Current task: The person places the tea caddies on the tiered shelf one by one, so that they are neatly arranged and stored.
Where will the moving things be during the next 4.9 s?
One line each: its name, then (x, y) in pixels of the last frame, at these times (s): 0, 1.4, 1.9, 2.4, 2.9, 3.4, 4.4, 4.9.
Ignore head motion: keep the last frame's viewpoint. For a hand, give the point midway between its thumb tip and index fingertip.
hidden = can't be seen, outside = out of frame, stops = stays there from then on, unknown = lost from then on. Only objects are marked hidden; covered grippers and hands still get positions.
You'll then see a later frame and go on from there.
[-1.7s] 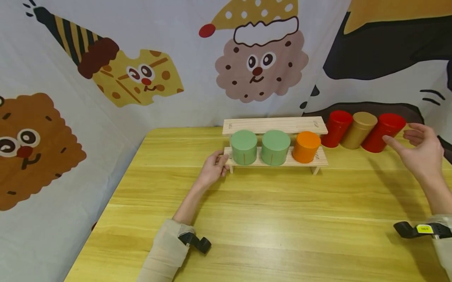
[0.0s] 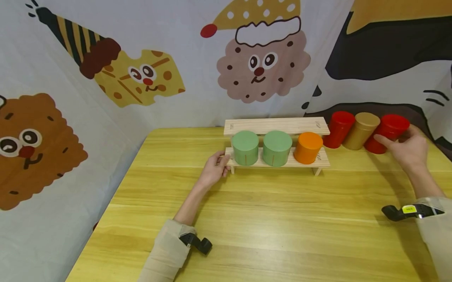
tall red tea caddy: (387, 133) (409, 109) (384, 105) (345, 105) (314, 103) (287, 102) (251, 108) (246, 109)
right hand: (390, 132) (417, 105) (389, 101) (347, 102) (316, 100) (289, 98) (252, 104) (246, 105)

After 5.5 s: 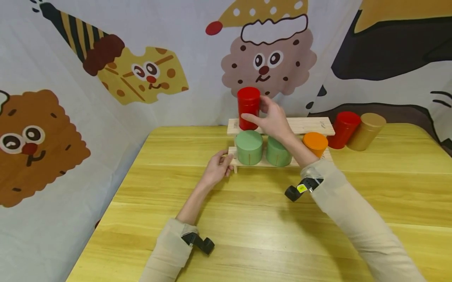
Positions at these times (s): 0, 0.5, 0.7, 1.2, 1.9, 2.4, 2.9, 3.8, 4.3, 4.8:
tall gold tea caddy: (367, 132) (367, 132) (367, 132) (367, 132) (367, 132) (367, 132) (367, 132) (367, 132) (375, 129) (381, 129)
right hand: (250, 106) (260, 109) (266, 108) (282, 109) (308, 107) (335, 109) (362, 112) (382, 117) (377, 122) (380, 121)

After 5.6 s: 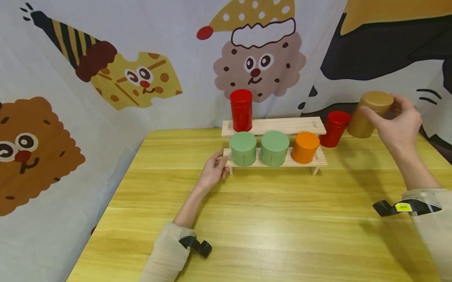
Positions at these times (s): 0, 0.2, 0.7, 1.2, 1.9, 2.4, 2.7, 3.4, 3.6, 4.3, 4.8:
tall gold tea caddy: (369, 114) (368, 111) (346, 106) (322, 107) (296, 108) (281, 109) (275, 109) stops
right hand: (380, 100) (376, 96) (355, 91) (328, 94) (299, 95) (283, 96) (277, 97) (278, 99) (282, 100) (311, 103) (336, 105)

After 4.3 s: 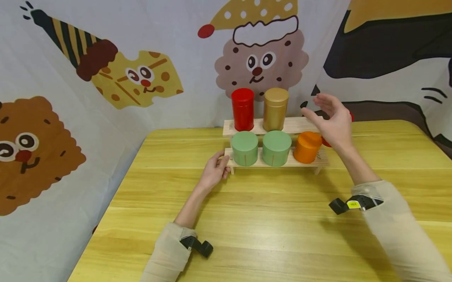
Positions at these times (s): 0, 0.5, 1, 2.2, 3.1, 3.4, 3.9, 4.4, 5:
tall red tea caddy: (337, 129) (337, 129) (337, 129) (337, 130) (348, 112) (347, 104) (335, 99) (319, 102) (310, 109)
right hand: (313, 102) (340, 104) (356, 109) (344, 121) (355, 104) (356, 96) (343, 91) (325, 94) (314, 99)

